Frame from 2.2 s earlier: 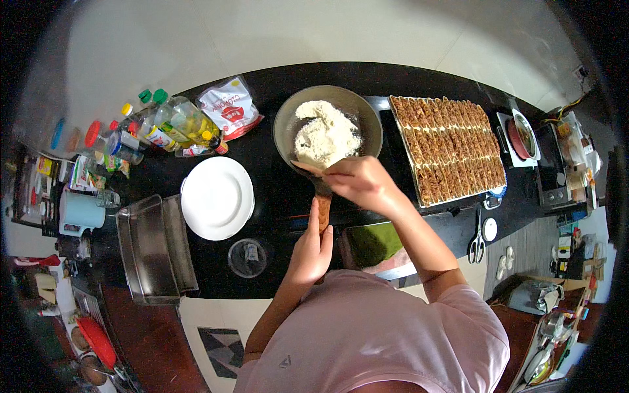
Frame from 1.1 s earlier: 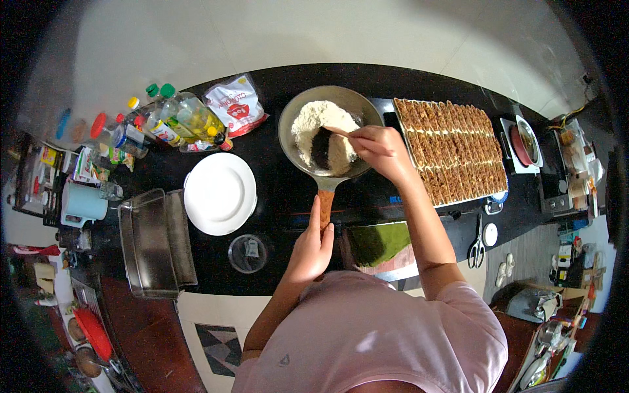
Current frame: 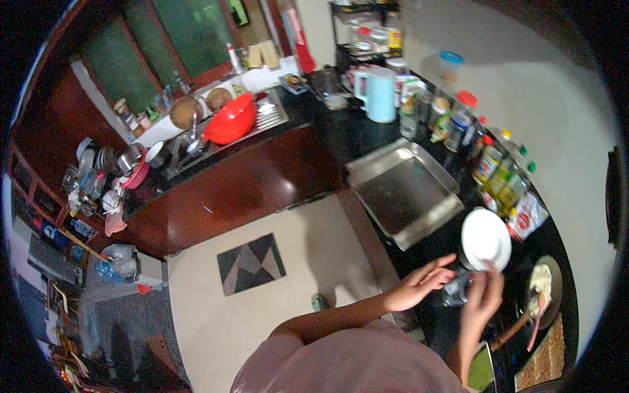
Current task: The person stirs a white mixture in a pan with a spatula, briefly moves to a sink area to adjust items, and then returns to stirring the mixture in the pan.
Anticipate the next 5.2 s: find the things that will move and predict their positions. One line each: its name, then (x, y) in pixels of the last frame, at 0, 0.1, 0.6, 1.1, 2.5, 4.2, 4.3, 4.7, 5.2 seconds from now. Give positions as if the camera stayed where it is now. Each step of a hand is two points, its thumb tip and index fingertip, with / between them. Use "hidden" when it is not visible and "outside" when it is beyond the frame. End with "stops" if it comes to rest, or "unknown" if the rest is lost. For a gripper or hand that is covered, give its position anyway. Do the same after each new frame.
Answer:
left hand: (441, 274)/(452, 258) (368, 238)/(391, 228) (222, 190)/(232, 186) (172, 123)/(177, 124) (179, 52)/(174, 58) unknown
right hand: (479, 276)/(483, 268) (370, 260)/(379, 236) (281, 194)/(283, 188) (265, 157)/(272, 158) (274, 157)/(276, 164) (281, 202)/(285, 210) (295, 228)/(297, 235) (328, 343)/(329, 346) (418, 379)/(416, 379)

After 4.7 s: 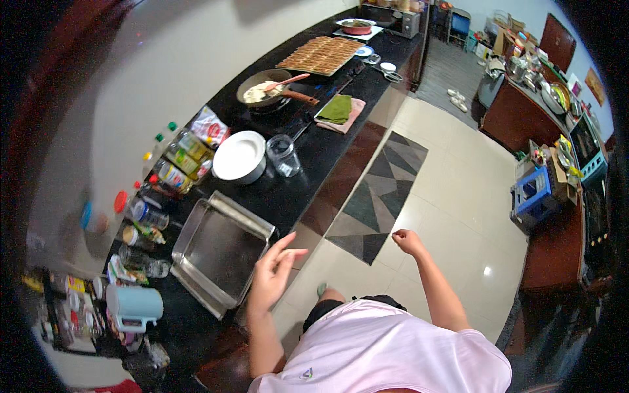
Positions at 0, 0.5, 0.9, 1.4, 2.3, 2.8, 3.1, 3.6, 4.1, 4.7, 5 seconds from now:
pink silicone spatula: (285, 83) (285, 83) (285, 83) (275, 73) (285, 81) (286, 68) (290, 80) (284, 74) (294, 67) (280, 71) (280, 71)
left hand: (292, 253)/(291, 234) (322, 127)/(318, 124) (311, 105)/(301, 108) (306, 103)/(292, 107) stops
right hand: (390, 239)/(392, 238) (370, 149)/(371, 151) (317, 91)/(313, 80) (277, 70)/(278, 69) (291, 79)/(289, 77) (289, 67)/(288, 65) (292, 78)/(292, 76) (283, 68)/(286, 68) (286, 52)/(292, 60) (279, 67)/(280, 69) (279, 66)/(280, 67)

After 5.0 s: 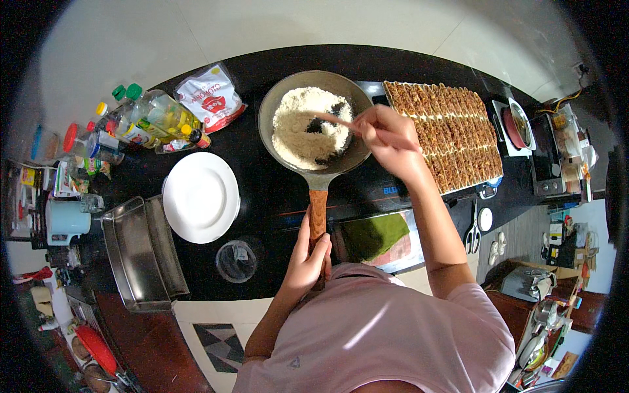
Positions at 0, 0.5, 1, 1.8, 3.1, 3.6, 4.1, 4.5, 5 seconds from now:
pink silicone spatula: (358, 129) (360, 149) (365, 152) (360, 94) (370, 125) (353, 112) (358, 104) (350, 93) (344, 116)
right hand: (362, 126)/(364, 125) (368, 148)/(369, 147) (368, 154)/(364, 150) (362, 89)/(361, 92) (379, 99)/(375, 117) (360, 87)/(357, 105) (356, 87)/(365, 106) (344, 77)/(355, 94) (341, 112)/(340, 113)

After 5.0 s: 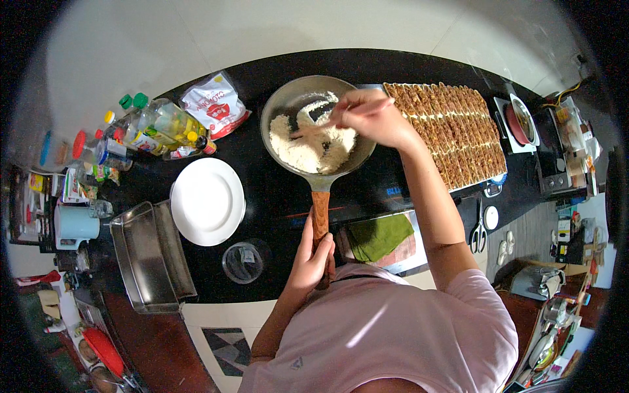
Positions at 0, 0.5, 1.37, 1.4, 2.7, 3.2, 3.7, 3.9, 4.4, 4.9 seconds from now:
pink silicone spatula: (342, 119) (329, 142) (333, 114) (342, 110) (345, 147) (371, 103) (387, 103) (390, 105) (357, 136) (341, 146)
right hand: (339, 114)/(339, 116) (333, 141)/(332, 137) (341, 90)/(344, 104) (348, 86)/(350, 100) (350, 144)/(346, 141) (374, 82)/(374, 95) (392, 82)/(392, 94) (390, 96)/(390, 100) (364, 141)/(361, 135) (347, 150)/(346, 144)

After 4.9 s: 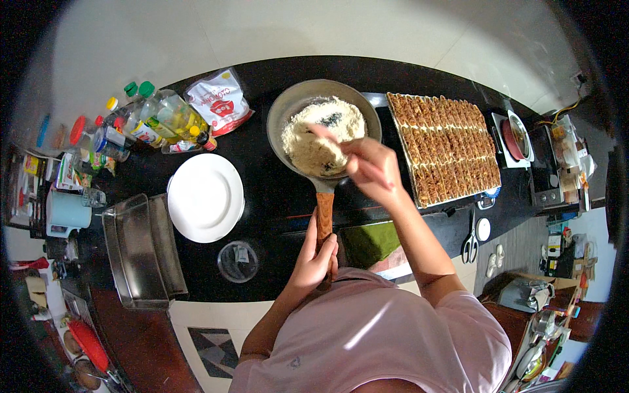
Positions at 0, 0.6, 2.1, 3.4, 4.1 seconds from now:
pink silicone spatula: (346, 150) (352, 135) (383, 128) (370, 135) (367, 151)
right hand: (352, 154)/(350, 149) (355, 142)/(352, 136) (385, 123)/(384, 121) (375, 114)/(366, 127) (382, 125)/(372, 140)

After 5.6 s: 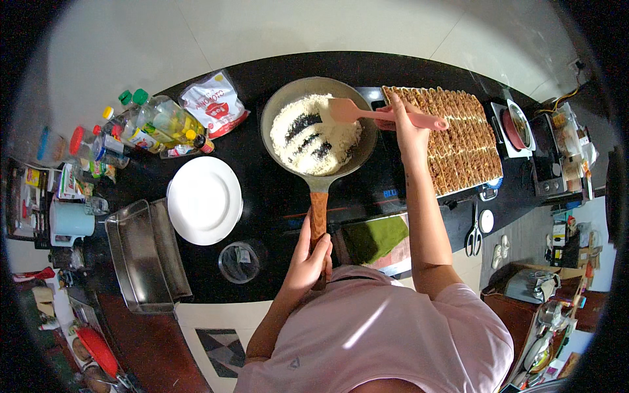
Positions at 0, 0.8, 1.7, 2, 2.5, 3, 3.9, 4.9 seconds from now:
pink silicone spatula: (383, 116) (332, 127) (363, 127) (358, 117) (338, 116) (380, 119) (362, 138) (386, 110)
right hand: (392, 98)/(384, 109) (335, 133)/(334, 128) (377, 113)/(365, 111) (374, 105)/(365, 103) (353, 103)/(344, 102) (379, 109)/(378, 110) (369, 131)/(355, 130) (395, 100)/(386, 97)

